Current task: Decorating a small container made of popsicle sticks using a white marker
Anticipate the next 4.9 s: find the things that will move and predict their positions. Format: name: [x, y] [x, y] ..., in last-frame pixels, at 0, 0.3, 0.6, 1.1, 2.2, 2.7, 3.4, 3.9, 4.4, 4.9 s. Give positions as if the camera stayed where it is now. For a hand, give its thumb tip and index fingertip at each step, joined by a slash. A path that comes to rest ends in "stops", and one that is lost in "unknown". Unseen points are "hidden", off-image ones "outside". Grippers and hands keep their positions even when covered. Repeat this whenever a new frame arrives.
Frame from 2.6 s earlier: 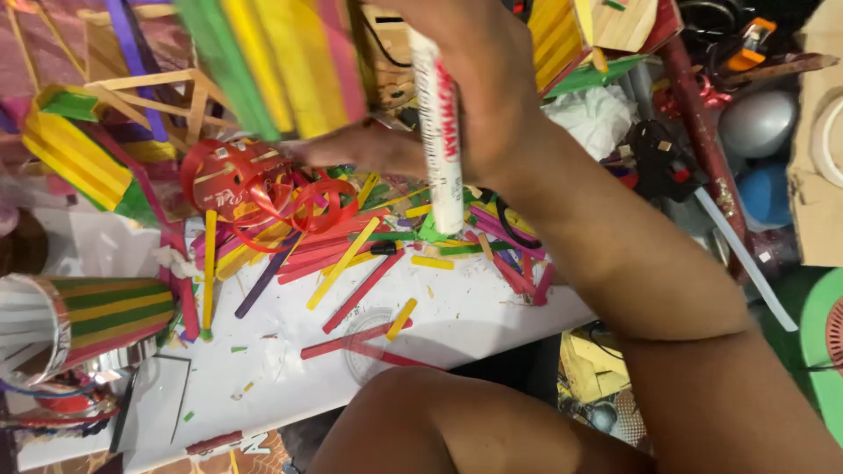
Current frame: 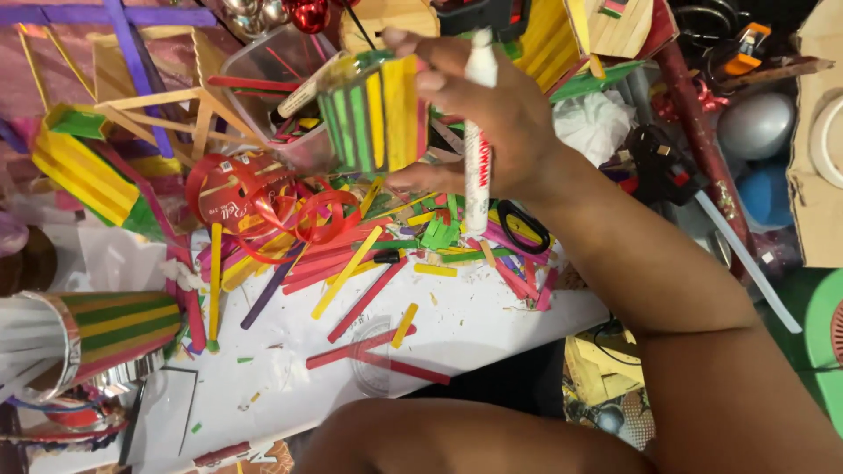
striped popsicle stick container: [373, 112] [403, 93] [410, 126] [436, 128] [399, 105] [407, 158] [396, 195] [386, 198] stops
white Snowman board marker: [478, 134] [512, 127] [527, 142] [527, 158] [526, 194] [580, 181] [538, 206] [523, 220] [522, 227] [522, 229]
right hand: [385, 179]/[423, 84] [421, 166]/[474, 44] [437, 195]/[487, 62] [476, 198]/[482, 86] [459, 203]/[503, 156] [526, 185]/[528, 133] [467, 217]/[467, 176] [459, 234]/[451, 194] [459, 243]/[441, 199] [457, 246]/[440, 203]

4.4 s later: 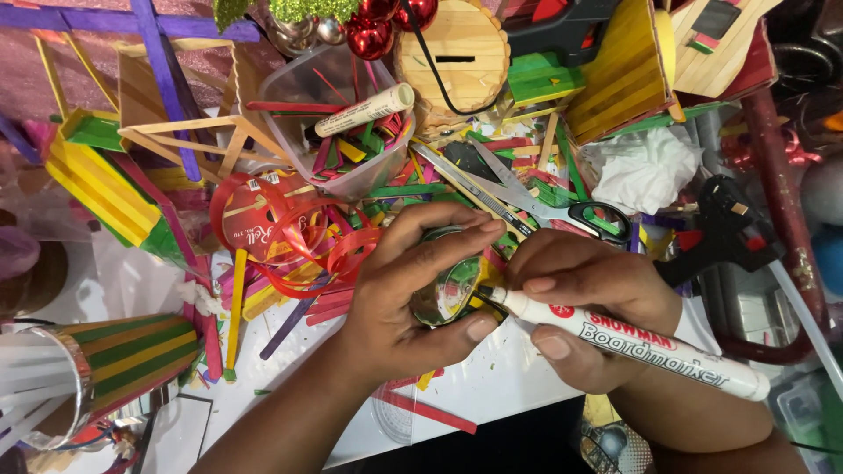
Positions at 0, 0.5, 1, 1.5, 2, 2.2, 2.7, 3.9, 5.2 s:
striped popsicle stick container: [458, 282] [459, 282] [459, 282] [460, 282] [460, 282] [460, 283] [459, 282] [468, 273] [478, 298]
white Snowman board marker: [624, 338] [622, 339] [625, 335] [626, 334] [627, 334] [627, 334] [629, 334] [671, 302] [666, 300]
left hand: [491, 315]/[491, 226] [491, 315]/[491, 226] [492, 314]/[491, 226] [490, 316]/[490, 228] [491, 317]/[492, 228] [491, 318]/[491, 228] [490, 318]/[491, 228] [450, 275]/[459, 278] [470, 287]/[478, 277]
right hand: [540, 338]/[525, 287] [536, 340]/[521, 289] [537, 337]/[522, 284] [539, 329]/[527, 282] [539, 334]/[523, 281] [538, 334]/[523, 284] [538, 334]/[522, 284] [562, 305]/[560, 274] [532, 295]/[530, 258]

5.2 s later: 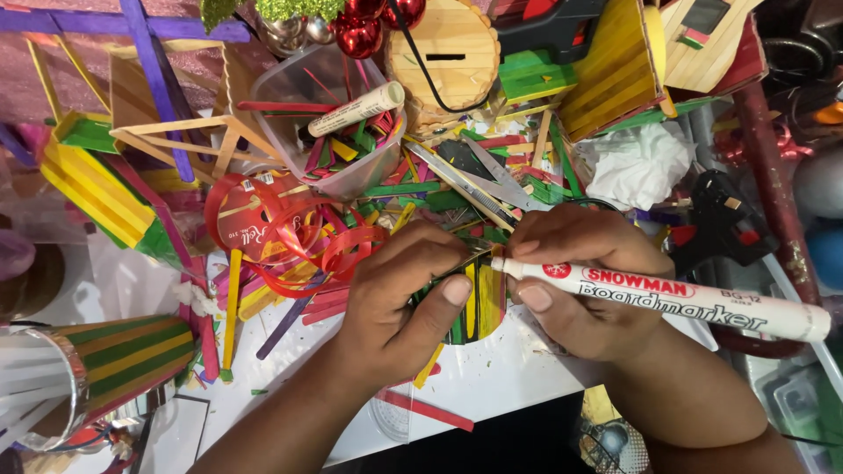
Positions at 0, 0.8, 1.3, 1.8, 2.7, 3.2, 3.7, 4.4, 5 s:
white Snowman board marker: [655, 292] [660, 300] [660, 302] [658, 306] [661, 308] [659, 312] [654, 319] [648, 323] [640, 331]
left hand: [460, 281]/[469, 272] [463, 284]/[471, 274] [461, 285]/[470, 275] [464, 286]/[471, 276] [463, 284]/[472, 275] [461, 281]/[471, 273] [455, 277]/[466, 272] [451, 270]/[460, 268] [444, 264]/[456, 261]
right hand: [522, 289]/[520, 252] [522, 296]/[521, 263] [524, 300]/[521, 263] [522, 303]/[518, 274] [525, 307]/[519, 278] [521, 310]/[514, 285] [513, 317]/[509, 295] [510, 321]/[507, 301] [506, 332]/[499, 309]

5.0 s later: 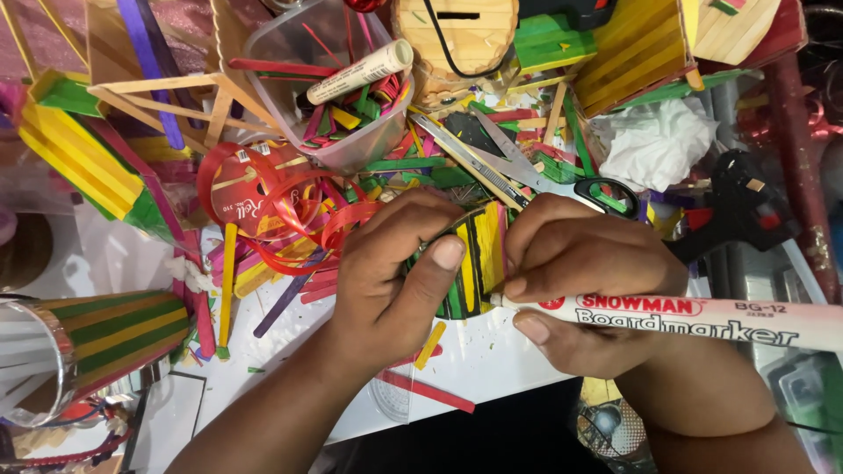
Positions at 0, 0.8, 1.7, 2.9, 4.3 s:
white Snowman board marker: [665, 316] [660, 322] [661, 320] [671, 316] [684, 293]
right hand: [517, 315]/[510, 291] [515, 325]/[507, 300] [519, 326]/[511, 300] [528, 317]/[519, 299] [537, 294]/[530, 269]

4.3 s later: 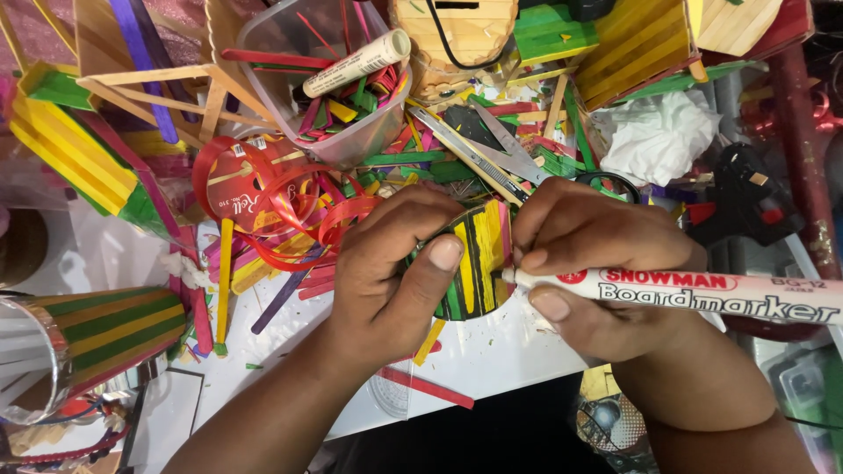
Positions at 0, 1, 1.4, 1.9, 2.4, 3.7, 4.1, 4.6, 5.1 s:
striped popsicle stick container: [466, 262] [473, 270] [477, 272] [479, 274] [483, 277] [483, 276] [481, 272] [477, 268] [469, 259]
white Snowman board marker: [688, 290] [695, 289] [698, 273] [700, 274] [704, 266] [706, 270] [701, 285] [693, 289] [681, 303]
left hand: [452, 242]/[467, 238] [461, 252]/[473, 247] [465, 254]/[479, 248] [468, 257]/[483, 247] [471, 260]/[487, 249] [470, 259]/[485, 246] [469, 256]/[482, 246] [465, 251]/[477, 248] [455, 238]/[467, 239]
right hand: [537, 290]/[530, 265] [543, 287]/[536, 260] [546, 276]/[541, 242] [550, 274]/[546, 239] [556, 269]/[555, 227] [552, 272]/[546, 237] [547, 283]/[541, 255] [541, 287]/[532, 264] [529, 301]/[527, 283]

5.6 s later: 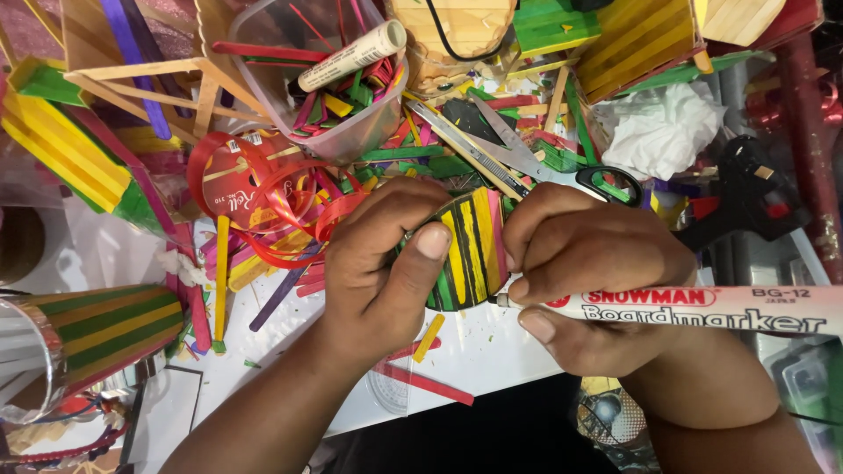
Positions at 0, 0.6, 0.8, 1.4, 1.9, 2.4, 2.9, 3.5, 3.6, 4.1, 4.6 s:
striped popsicle stick container: [460, 252] [458, 254] [459, 254] [458, 250] [458, 251] [460, 248] [464, 252] [472, 262] [474, 263] [484, 271] [470, 263]
white Snowman board marker: [672, 308] [680, 302] [684, 294] [668, 306] [668, 306] [660, 305] [667, 294] [679, 292] [683, 288] [697, 272] [663, 255]
left hand: [439, 229]/[457, 226] [440, 232]/[458, 230] [443, 233]/[460, 229] [438, 228]/[455, 225] [436, 227]/[454, 223] [441, 226]/[458, 227] [447, 231]/[464, 231] [461, 244]/[471, 241] [465, 245]/[476, 242] [478, 260]/[482, 249] [421, 235]/[453, 219]
right hand: [521, 313]/[518, 294] [527, 301]/[522, 280] [533, 294]/[522, 263] [521, 312]/[515, 291] [521, 313]/[516, 293] [513, 320]/[506, 293] [519, 300]/[510, 268] [527, 295]/[521, 260] [532, 292]/[525, 256] [543, 272]/[543, 230] [571, 291]/[596, 181]

